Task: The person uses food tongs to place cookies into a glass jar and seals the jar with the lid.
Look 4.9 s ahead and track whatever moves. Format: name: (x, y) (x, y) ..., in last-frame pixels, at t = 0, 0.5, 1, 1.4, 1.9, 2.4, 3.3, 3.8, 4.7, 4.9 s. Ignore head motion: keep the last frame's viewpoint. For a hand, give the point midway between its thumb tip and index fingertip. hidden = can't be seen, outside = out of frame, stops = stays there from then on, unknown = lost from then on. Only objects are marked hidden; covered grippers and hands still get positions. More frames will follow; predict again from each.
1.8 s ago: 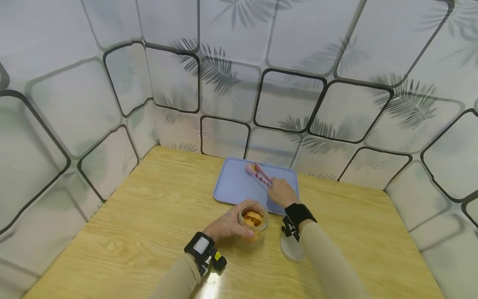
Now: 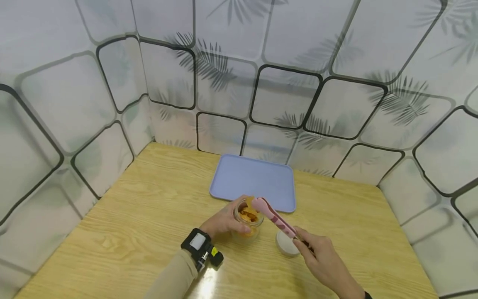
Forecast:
pink-tipped metal food tongs: (282, 224) (280, 227) (280, 228) (280, 228) (269, 227) (281, 219) (330, 224) (331, 227) (333, 235) (333, 235)
round white jar lid: (288, 243) (288, 243) (288, 243) (288, 243) (288, 243) (288, 243) (288, 243) (288, 243) (290, 241) (288, 231)
right hand: (291, 234) (290, 235) (289, 237) (290, 237) (279, 232) (288, 225) (336, 230) (334, 234) (280, 236) (281, 224)

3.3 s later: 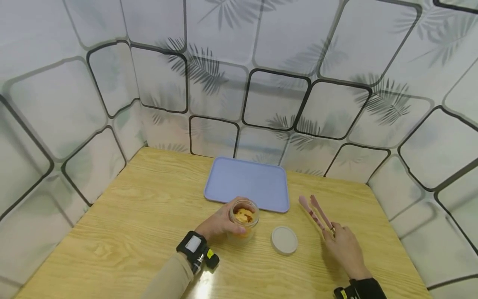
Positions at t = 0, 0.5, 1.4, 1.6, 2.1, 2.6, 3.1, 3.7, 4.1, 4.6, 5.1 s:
pink-tipped metal food tongs: (322, 222) (323, 224) (326, 232) stops
round white jar lid: (284, 240) (284, 240) (284, 239) (282, 229) (253, 211) (246, 211) (248, 211) (248, 209) (250, 213) stops
right hand: (328, 227) (326, 231) (275, 235) (276, 223) (248, 209) (237, 213) (239, 210) (242, 205) (241, 212) (239, 209) (237, 211)

